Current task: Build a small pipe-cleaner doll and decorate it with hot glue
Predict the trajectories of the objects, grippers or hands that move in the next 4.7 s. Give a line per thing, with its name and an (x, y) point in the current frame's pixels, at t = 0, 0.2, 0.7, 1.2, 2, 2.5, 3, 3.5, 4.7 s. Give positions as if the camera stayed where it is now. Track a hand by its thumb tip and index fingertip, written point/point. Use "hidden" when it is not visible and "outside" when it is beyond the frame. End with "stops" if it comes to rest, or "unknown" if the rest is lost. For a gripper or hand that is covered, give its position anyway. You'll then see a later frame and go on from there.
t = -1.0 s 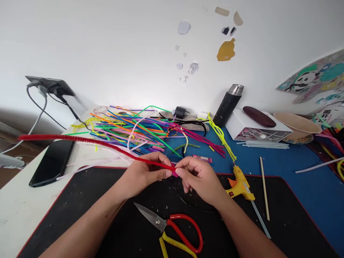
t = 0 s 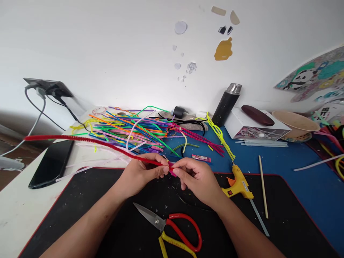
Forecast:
long red pipe cleaner: (105, 144) (97, 152) (139, 131) (102, 171) (114, 170) (111, 167) (112, 166) (114, 167) (112, 164)
left hand: (173, 170)/(168, 169) (174, 168)/(168, 165) (174, 171)/(171, 169) (174, 166)/(168, 167) (173, 166)/(169, 164) (170, 163)/(166, 164) (170, 163)/(165, 164) (172, 165)/(167, 167) (176, 168)/(169, 168)
right hand: (174, 170)/(173, 171) (175, 167)/(174, 170) (176, 166)/(176, 167) (175, 166)/(173, 169) (175, 165)/(176, 168) (178, 162)/(175, 163) (176, 166)/(174, 165) (175, 169)/(171, 170) (177, 167)/(174, 168)

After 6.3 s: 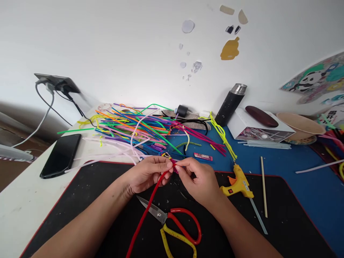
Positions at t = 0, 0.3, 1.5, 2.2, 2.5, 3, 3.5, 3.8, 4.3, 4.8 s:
long red pipe cleaner: (145, 213) (157, 210) (162, 210) (155, 208) (142, 204) (144, 205) (139, 194) (145, 206) (143, 190) (147, 193)
left hand: (174, 163)/(172, 170) (177, 164)/(173, 170) (179, 163)/(177, 169) (175, 161)/(171, 167) (173, 159)/(169, 165) (175, 162)/(170, 168) (173, 155)/(171, 165) (177, 165)/(174, 169) (166, 149)/(161, 153) (160, 144)/(156, 149)

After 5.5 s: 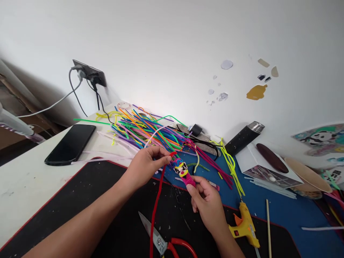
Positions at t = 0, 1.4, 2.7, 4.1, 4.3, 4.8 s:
long red pipe cleaner: (157, 201) (154, 199) (157, 211) (190, 226) (186, 229) (191, 235)
pink pipe-cleaner doll with yellow face: (185, 176) (184, 175) (178, 182) hidden hidden hidden
left hand: (174, 157)/(169, 160) (175, 160)/(173, 163) (181, 163)/(173, 164) (193, 185)/(184, 182) (190, 180)/(184, 178) (192, 185)/(184, 185)
right hand: (188, 182)/(186, 180) (189, 182)/(186, 181) (180, 187)/(180, 186) (182, 193)/(182, 196) (181, 194)/(182, 197) (179, 197)/(182, 199)

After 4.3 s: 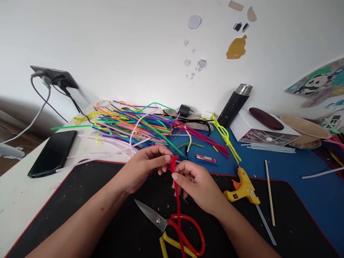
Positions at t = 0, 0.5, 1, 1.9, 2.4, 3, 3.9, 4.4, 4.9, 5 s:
long red pipe cleaner: (178, 204) (183, 209) (184, 210) (199, 216) (199, 217) (212, 223) (211, 218) (211, 219) (209, 215) (210, 216)
left hand: (174, 157)/(171, 157) (176, 162)/(172, 164) (177, 161)/(172, 168) (176, 165)/(170, 170) (174, 165)/(169, 171) (168, 176)/(165, 180) (172, 177)/(170, 177) (172, 172)/(170, 176) (170, 168)/(164, 175) (169, 169)/(164, 175)
right hand: (170, 173)/(174, 176) (168, 176)/(173, 179) (167, 176)/(171, 178) (172, 176)/(174, 179) (170, 184)/(171, 180) (176, 175)/(173, 179) (178, 169)/(178, 175) (178, 170)/(178, 176) (177, 173)/(176, 174) (178, 173)/(177, 176)

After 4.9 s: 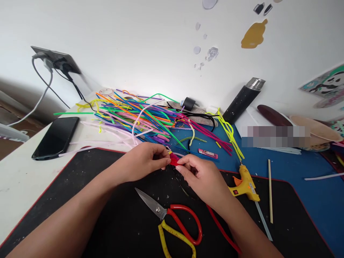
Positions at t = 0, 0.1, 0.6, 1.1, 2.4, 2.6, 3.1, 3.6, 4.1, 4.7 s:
long red pipe cleaner: (209, 209) (210, 210) (210, 213) (212, 208) (210, 207) (210, 209) (179, 161) (180, 160) (179, 157) (211, 208)
left hand: (172, 161)/(166, 166) (171, 161)/(165, 167) (171, 169)/(169, 176) (175, 171)/(172, 178) (184, 165)/(178, 161) (185, 167)/(179, 157) (183, 162)/(181, 160) (182, 163)/(181, 164) (184, 160)/(177, 159) (184, 167)/(178, 166)
right hand: (179, 165)/(177, 167) (180, 165)/(178, 169) (178, 167)/(176, 172) (178, 165)/(178, 171) (183, 157)/(181, 166) stops

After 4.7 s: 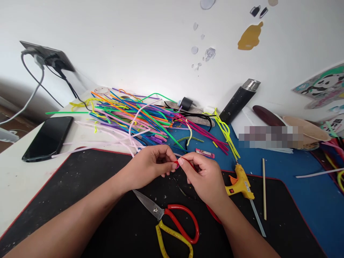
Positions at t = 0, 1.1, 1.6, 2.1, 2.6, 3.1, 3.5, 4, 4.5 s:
long red pipe cleaner: (208, 207) (204, 197) (202, 192) (201, 192) (200, 185) (200, 186) (200, 185) (205, 200) (203, 198)
left hand: (182, 167)/(175, 166) (183, 169)/(176, 165) (181, 159)/(173, 158) (181, 157)/(174, 158) (179, 156)/(173, 158) (179, 157)/(173, 158) (179, 159)/(173, 161) (183, 162)/(175, 164) (183, 157)/(175, 161)

